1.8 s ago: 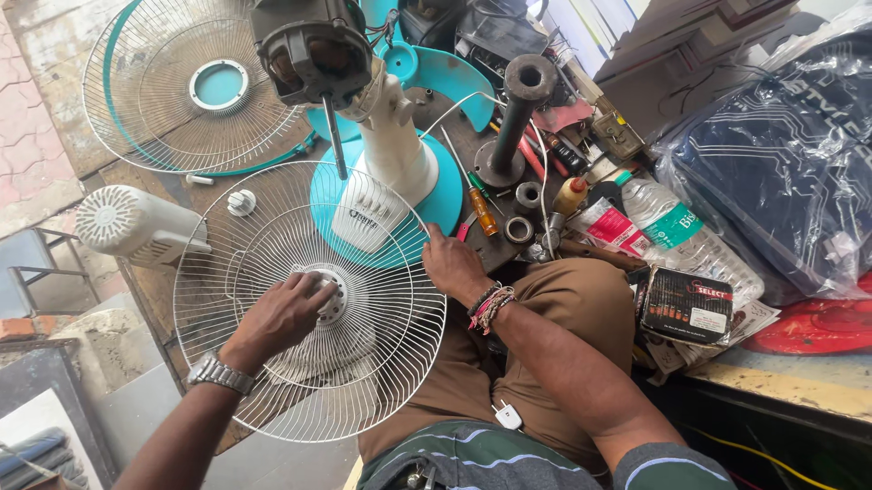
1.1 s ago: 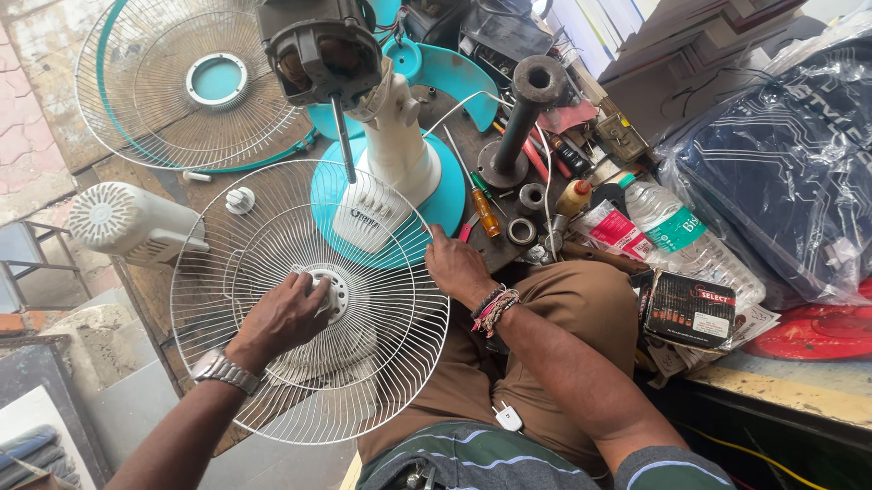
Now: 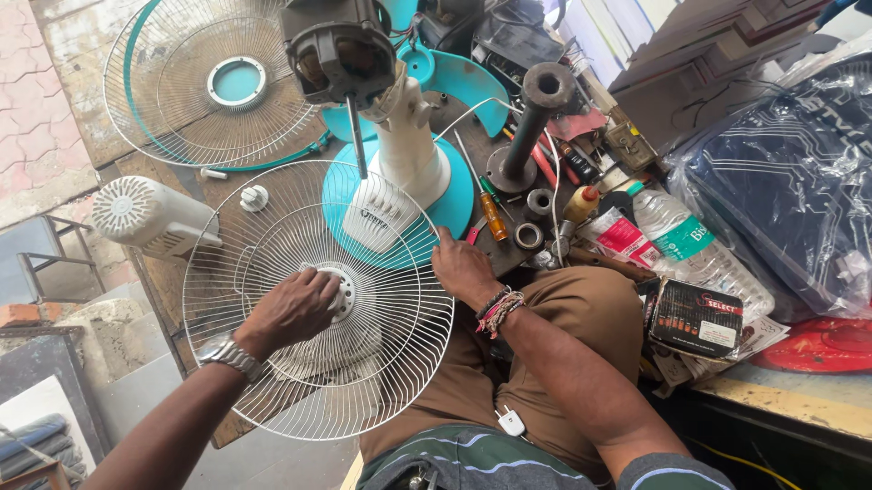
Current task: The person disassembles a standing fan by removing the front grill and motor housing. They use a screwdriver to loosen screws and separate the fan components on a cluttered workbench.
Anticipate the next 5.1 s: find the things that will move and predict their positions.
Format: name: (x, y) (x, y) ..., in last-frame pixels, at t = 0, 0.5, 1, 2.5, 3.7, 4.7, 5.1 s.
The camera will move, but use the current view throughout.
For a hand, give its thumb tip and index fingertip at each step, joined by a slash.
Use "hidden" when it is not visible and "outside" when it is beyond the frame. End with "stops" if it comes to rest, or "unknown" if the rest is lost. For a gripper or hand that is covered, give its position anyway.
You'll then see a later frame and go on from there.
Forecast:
left hand: (338, 313)/(333, 280) (342, 287)/(318, 284) (350, 305)/(328, 290) (341, 315)/(334, 283) (341, 306)/(328, 276) (344, 295)/(317, 284) (347, 301)/(326, 289)

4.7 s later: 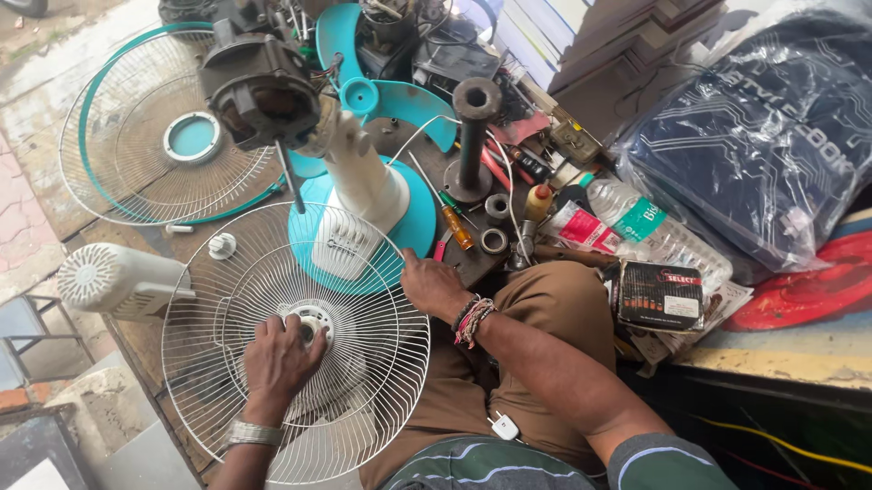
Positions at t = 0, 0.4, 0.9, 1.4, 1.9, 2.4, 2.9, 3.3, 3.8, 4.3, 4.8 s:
left hand: (323, 332)/(296, 325) (328, 337)/(305, 328) (318, 319)/(289, 329) (328, 333)/(307, 315) (323, 346)/(306, 329) (322, 365)/(322, 320) (328, 357)/(321, 328) (326, 323)/(299, 330) (323, 364)/(318, 324) (319, 328)/(289, 336) (321, 338)/(306, 342)

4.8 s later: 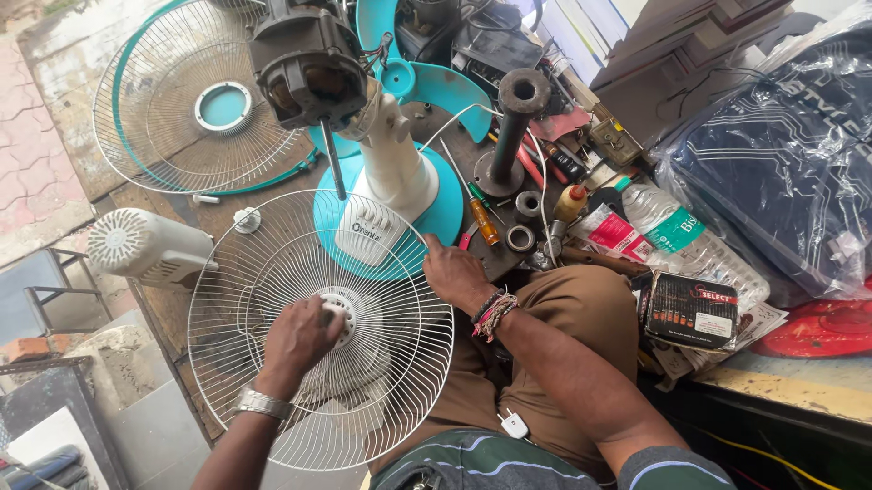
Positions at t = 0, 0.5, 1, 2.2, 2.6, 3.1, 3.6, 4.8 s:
left hand: (338, 317)/(323, 319) (346, 323)/(329, 317) (335, 322)/(307, 333) (344, 333)/(328, 305) (346, 341)/(341, 296) (345, 304)/(320, 317) (340, 327)/(328, 313) (342, 325)/(316, 320)

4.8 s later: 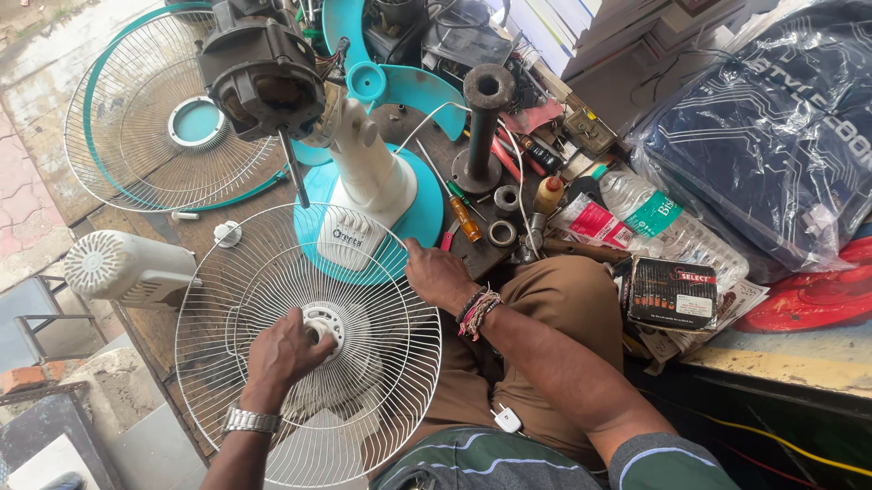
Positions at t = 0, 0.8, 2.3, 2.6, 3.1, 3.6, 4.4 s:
white wire fan grill: (309, 339) (310, 344) (318, 348) (321, 346) (319, 348) (322, 349) (202, 326)
white plastic grill locking nut: (315, 332) (317, 341) (321, 339) (322, 341) (326, 338) (328, 351) (238, 307)
left hand: (329, 336)/(302, 333) (333, 352)/(315, 325) (340, 336)/(313, 332) (342, 353)/(314, 336) (343, 353)/(330, 319) (316, 331)/(274, 304) (33, 431)/(51, 406)
right hand: (411, 261)/(414, 244) (411, 262)/(414, 247) (413, 259)/(415, 245) (416, 257)/(419, 243) (415, 257)/(418, 244) (412, 254)/(408, 243) (408, 255)/(411, 224)

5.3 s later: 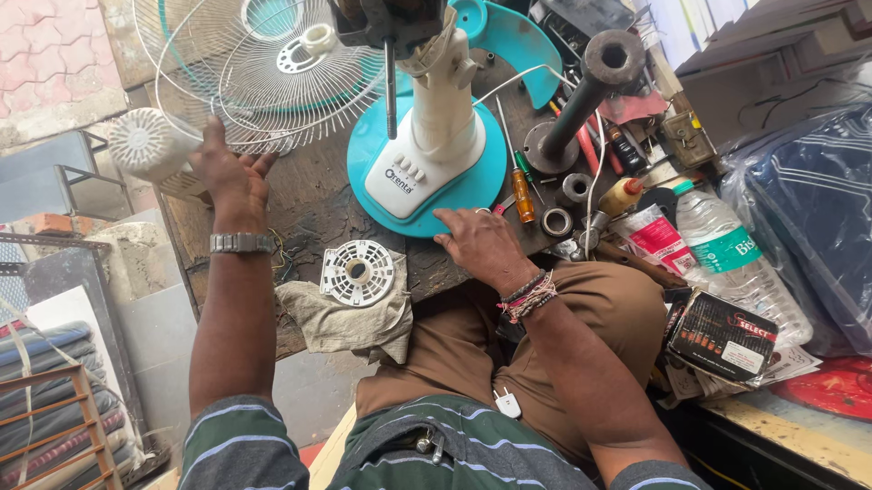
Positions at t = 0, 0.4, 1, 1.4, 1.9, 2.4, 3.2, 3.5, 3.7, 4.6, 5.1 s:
white plastic grill locking nut: (317, 38) (307, 22) (307, 22) (307, 22) (307, 22) (307, 22) (307, 22) (307, 22) (307, 22) hidden hidden
round perforated white motor cover: (357, 272) (357, 272) (376, 265) (437, 195) (439, 204) (437, 185) (440, 194) (450, 188) (469, 172) (516, 138) (522, 136)
white and teal fan stand with motor: (439, 93) (439, 93) (439, 93) (439, 93) (439, 93) (439, 93) (439, 93) (439, 93) (439, 93) (444, 96) (433, 112)
left hand: (210, 120)/(208, 139) (331, 231)/(311, 222) (383, 267)/(366, 249) (436, 211)/(428, 151) (400, 185)/(402, 168) (424, 204)/(410, 186) (419, 200)/(411, 184) (427, 198)/(419, 173) (407, 164)/(368, 125) (475, 59)/(451, 24) (480, 72)/(465, 31)
right hand: (437, 240)/(439, 211) (444, 246)/(444, 219) (446, 240)/(448, 216) (457, 192)/(461, 169) (467, 189)/(463, 169) (471, 184)/(472, 161) (445, 209)/(465, 161) (445, 208)/(462, 166) (457, 190)/(481, 155) (502, 150)/(532, 122) (510, 145)/(542, 121)

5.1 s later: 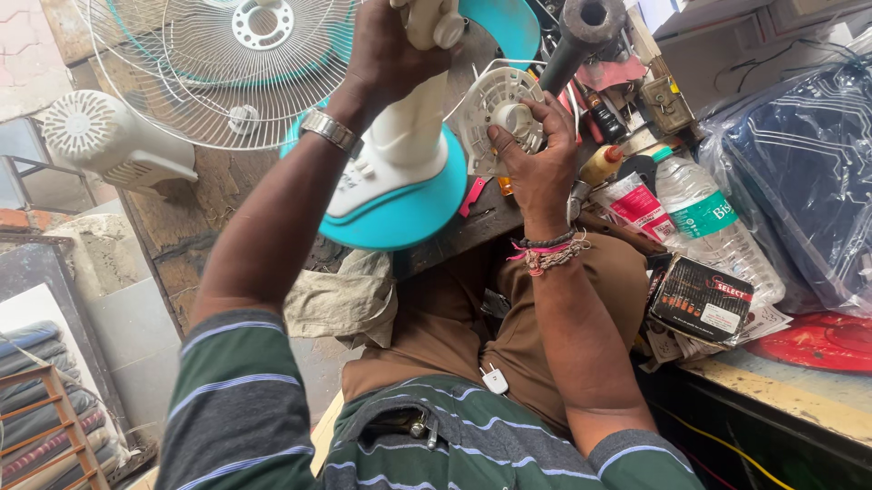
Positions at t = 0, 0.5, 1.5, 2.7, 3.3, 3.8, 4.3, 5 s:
round perforated white motor cover: (503, 120) (511, 119) (531, 161) (481, 190) (397, 247) stops
white and teal fan stand with motor: (406, 98) (345, 141) (243, 198) (252, 191) stops
white power plug with cord: (493, 381) (493, 381) (493, 381) (493, 381) (487, 398) (632, 410) (496, 281) (496, 281)
left hand: (456, 50)/(437, 5) (404, 107)/(394, 32) (339, 178)/(337, 127) (346, 214)/(363, 182) (345, 213)/(364, 182) (346, 211)/(360, 178) (345, 208)/(362, 176) (395, 176)/(375, 127)
right hand: (491, 130)/(523, 102) (500, 126)/(533, 102) (528, 168)/(563, 124) (480, 208)/(505, 174) (480, 382)/(472, 355) (648, 435)/(657, 427) (456, 210)/(431, 112) (427, 175)/(408, 91)

